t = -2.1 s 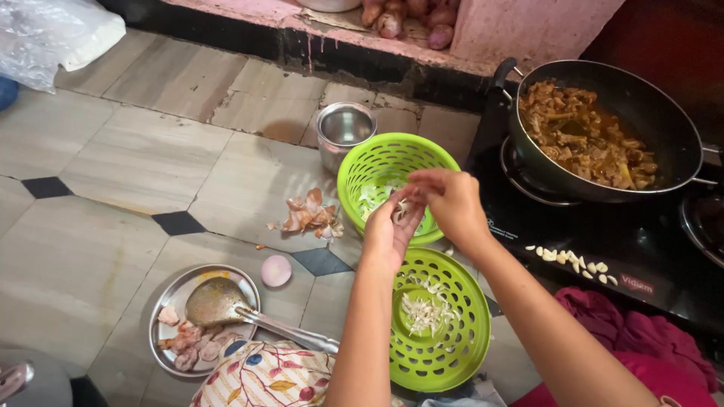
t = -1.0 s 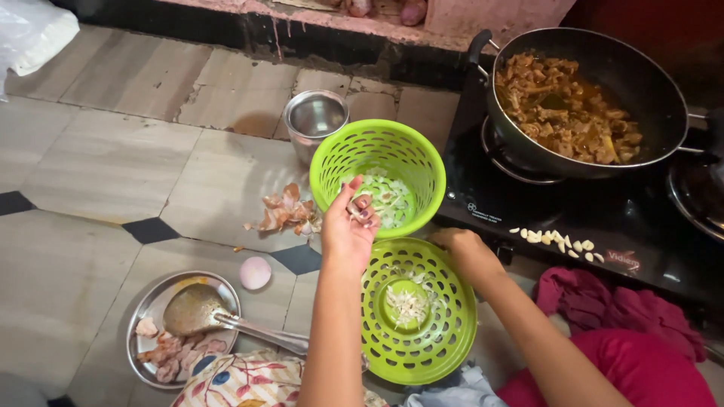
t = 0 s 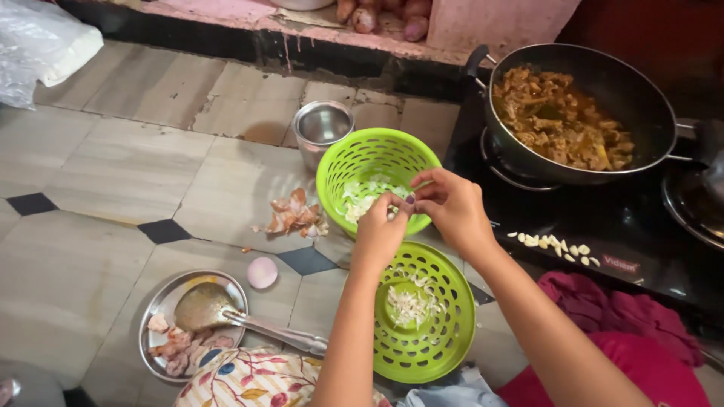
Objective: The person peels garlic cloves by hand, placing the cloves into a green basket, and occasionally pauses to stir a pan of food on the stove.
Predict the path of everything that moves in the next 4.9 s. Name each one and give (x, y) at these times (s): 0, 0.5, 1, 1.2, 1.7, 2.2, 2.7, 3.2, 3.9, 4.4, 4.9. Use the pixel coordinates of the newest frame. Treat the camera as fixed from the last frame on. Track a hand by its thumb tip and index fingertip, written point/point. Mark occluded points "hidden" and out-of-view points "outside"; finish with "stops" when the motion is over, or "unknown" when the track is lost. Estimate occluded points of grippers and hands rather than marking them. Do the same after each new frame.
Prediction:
garlic clove: (407, 202) (371, 199) (378, 203) (420, 227) (502, 300) (497, 300) (493, 300) (447, 298) (439, 302) stops
left hand: (410, 200)/(402, 208) (361, 187)/(369, 201) (374, 199)/(385, 207) (415, 222)/(416, 225) (435, 323)/(448, 317) (456, 338)/(465, 332) (404, 303)/(406, 298) (439, 303)/(443, 293) (430, 304)/(435, 300) stops
right hand: (418, 204)/(416, 186) (398, 189)/(394, 177) (403, 197)/(394, 173) (428, 230)/(425, 220) (511, 305)/(504, 295) (502, 307)/(499, 305) (500, 297)/(497, 292) (459, 302)/(452, 294) (448, 304)/(444, 296) stops

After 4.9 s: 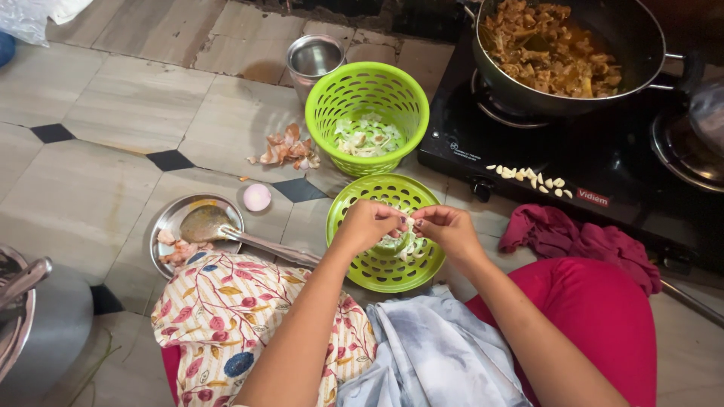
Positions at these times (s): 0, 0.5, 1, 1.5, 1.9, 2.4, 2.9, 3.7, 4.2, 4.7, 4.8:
left hand: (401, 220)/(404, 223) (402, 221)/(405, 222) (399, 222)/(403, 223) (398, 223)/(400, 222) (401, 223)/(398, 220) (394, 223)/(392, 221) (384, 224)/(382, 224) (400, 223)/(399, 219) stops

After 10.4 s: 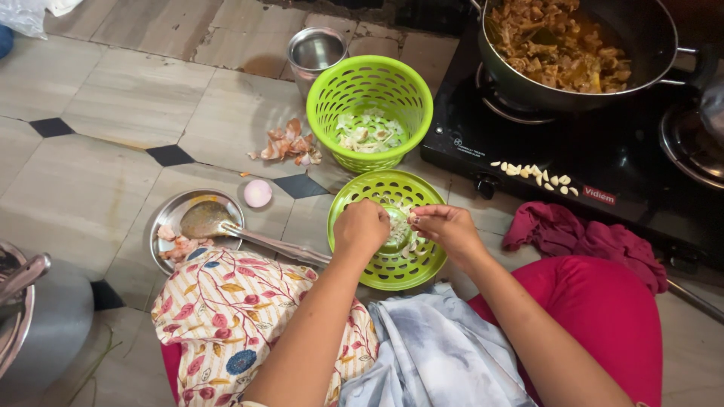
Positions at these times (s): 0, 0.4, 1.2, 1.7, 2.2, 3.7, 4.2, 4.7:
left hand: (382, 219)/(385, 220) (401, 215)/(402, 213) (403, 220)/(401, 216) (402, 218)/(399, 216) (383, 216)/(381, 217) (407, 222)/(395, 227) (406, 219)/(405, 218) (407, 213)/(404, 214)

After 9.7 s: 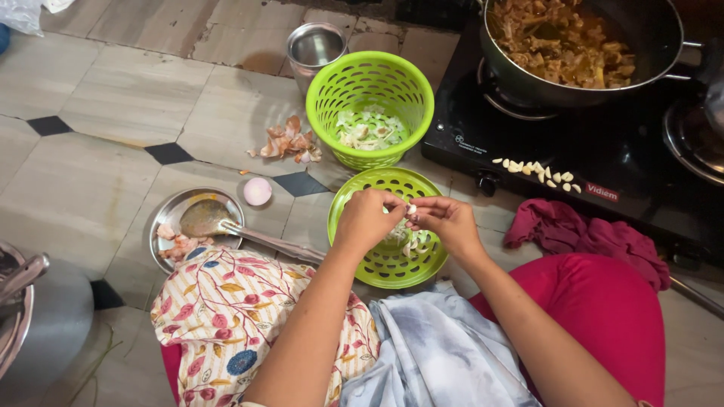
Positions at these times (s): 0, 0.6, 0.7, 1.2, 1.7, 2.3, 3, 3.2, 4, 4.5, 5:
left hand: (404, 208)/(404, 204) (408, 210)/(404, 209) (409, 211)/(404, 210) (406, 213)/(405, 210) (407, 218)/(406, 216) (408, 216)/(406, 216) (410, 219)/(407, 217) (410, 216)/(407, 215) (404, 212)/(401, 207) (381, 215)/(382, 214) (402, 210)/(403, 206)

